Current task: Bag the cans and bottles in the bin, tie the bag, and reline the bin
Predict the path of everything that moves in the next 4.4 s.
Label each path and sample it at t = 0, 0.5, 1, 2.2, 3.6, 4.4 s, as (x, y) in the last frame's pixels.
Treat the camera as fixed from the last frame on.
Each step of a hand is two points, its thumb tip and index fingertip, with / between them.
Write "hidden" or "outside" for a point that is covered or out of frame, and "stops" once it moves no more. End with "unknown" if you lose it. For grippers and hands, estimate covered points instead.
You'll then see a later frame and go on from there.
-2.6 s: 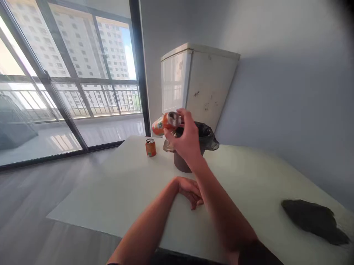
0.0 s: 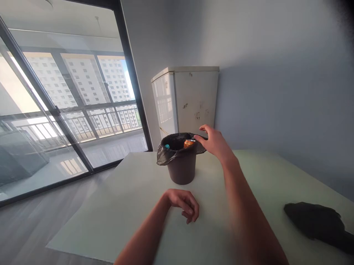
filled black trash bag: (177, 147) (177, 147) (182, 142) (178, 165) (178, 175) (174, 169)
left hand: (191, 215)/(192, 220) (157, 144)/(155, 155) (138, 132)/(143, 136) (155, 137)/(155, 132) (177, 154)/(179, 152) (167, 138)/(168, 140)
right hand: (196, 136)/(199, 131) (201, 136)/(204, 146) (217, 120)/(216, 128) (178, 146)/(173, 130) (172, 152)/(178, 149) (182, 143)/(180, 143)

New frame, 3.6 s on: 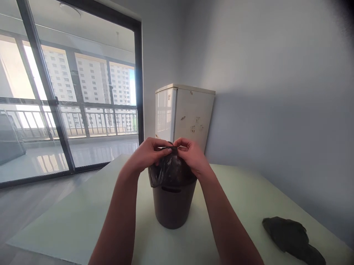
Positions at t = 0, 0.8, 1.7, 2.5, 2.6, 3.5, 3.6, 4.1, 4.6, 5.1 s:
filled black trash bag: (172, 169) (172, 160) (177, 166) (175, 165) (175, 165) (176, 165) (176, 163) (176, 162) (177, 165) (172, 163)
left hand: (174, 151)/(175, 151) (167, 137)/(167, 139) (172, 138)/(171, 139) (180, 145)/(179, 146) (179, 145)/(178, 149) (174, 149)/(176, 151) (171, 147)/(173, 152) (174, 146)/(178, 149) (162, 152)/(162, 156) (174, 149)/(175, 153)
right hand: (169, 150)/(175, 149) (179, 142)/(177, 144) (196, 136)/(199, 139) (172, 148)/(175, 143) (174, 144)/(177, 143) (177, 151)/(180, 156) (175, 153)/(177, 159) (178, 145)/(183, 157) (191, 152)/(200, 160) (176, 151)/(176, 144)

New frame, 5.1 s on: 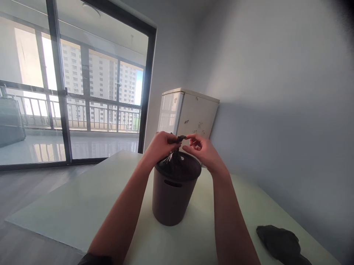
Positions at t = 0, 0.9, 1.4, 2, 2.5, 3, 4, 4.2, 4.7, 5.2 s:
filled black trash bag: (173, 162) (240, 140) (267, 181) (253, 197) (248, 204) stops
empty black bin liner: (280, 244) (280, 244) (280, 244) (280, 244) (280, 244) outside (214, 166) (205, 166) (194, 164) (184, 182)
left hand: (181, 145)/(181, 149) (177, 132)/(174, 131) (176, 139)/(172, 137) (175, 139)/(173, 139) (176, 142)/(172, 140) (177, 142)/(175, 142) (195, 142)/(192, 147) (203, 155)/(200, 155) (192, 144)/(187, 146) (184, 136)/(180, 143)
right hand: (183, 147)/(182, 142) (296, 135)/(270, 128) (272, 151)/(277, 157) (265, 182)/(270, 184) (275, 208)/(283, 210) (255, 247)/(258, 251) (230, 137)/(232, 149) (224, 139)/(225, 149) (243, 147)/(238, 139) (204, 168)/(206, 177)

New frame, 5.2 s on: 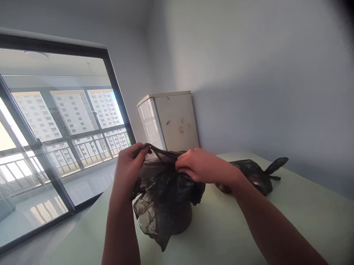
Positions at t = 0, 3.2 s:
empty black bin liner: (166, 191) (163, 171)
left hand: (150, 146)/(150, 153) (128, 181)/(134, 181)
right hand: (182, 168)/(186, 175) (154, 177)/(155, 175)

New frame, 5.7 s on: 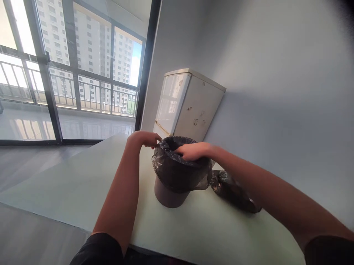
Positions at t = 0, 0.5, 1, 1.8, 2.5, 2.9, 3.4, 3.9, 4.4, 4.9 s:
filled black trash bag: (235, 191) (235, 191) (235, 191) (235, 191) (235, 191) (235, 191) (235, 191) (235, 191) (217, 190) (182, 167)
empty black bin liner: (181, 165) (181, 164) (182, 163) (185, 162) (203, 138) (226, 147) (230, 152) (236, 152) stops
mauve plastic waste bin: (175, 181) (175, 181) (175, 181) (175, 181) (196, 148) (221, 156) (225, 158) stops
left hand: (155, 149)/(160, 149) (160, 145)/(166, 141) (156, 137)/(162, 134) (167, 138)/(170, 133) (156, 137)/(160, 130) (157, 140)/(161, 131) (160, 142)/(162, 134) (162, 145)/(164, 138) (186, 165)/(187, 162) (178, 177)/(180, 176)
right hand: (181, 158)/(176, 158) (177, 152)/(178, 148) (174, 149)/(173, 149) (216, 143)/(209, 141) (214, 146)/(215, 140) (231, 150)/(230, 144) (238, 155)/(236, 148) (265, 174)/(262, 176) (227, 190)/(224, 193) (182, 187)/(178, 181)

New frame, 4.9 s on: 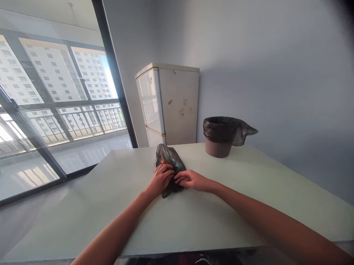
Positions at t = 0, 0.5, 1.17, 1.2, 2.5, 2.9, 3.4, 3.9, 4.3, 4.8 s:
filled black trash bag: (170, 166) (176, 167) (178, 166) (178, 167) (173, 165) (175, 166) (175, 166) (176, 167) stops
left hand: (173, 175)/(176, 173) (175, 185)/(178, 180) (168, 174)/(166, 173) (168, 173)/(165, 173) (150, 163)/(151, 163) (155, 162)/(150, 163) (150, 158)/(146, 160) (143, 161)/(145, 157) (149, 168)/(152, 161) (165, 168)/(167, 167)
right hand: (179, 185)/(175, 180) (188, 174)/(186, 172) (193, 166)/(201, 167) (194, 164)/(202, 165) (188, 172)/(184, 167) (189, 169)/(187, 170) (193, 162)/(190, 164) (198, 154)/(199, 159) (201, 159)/(199, 156) (188, 170)/(187, 172)

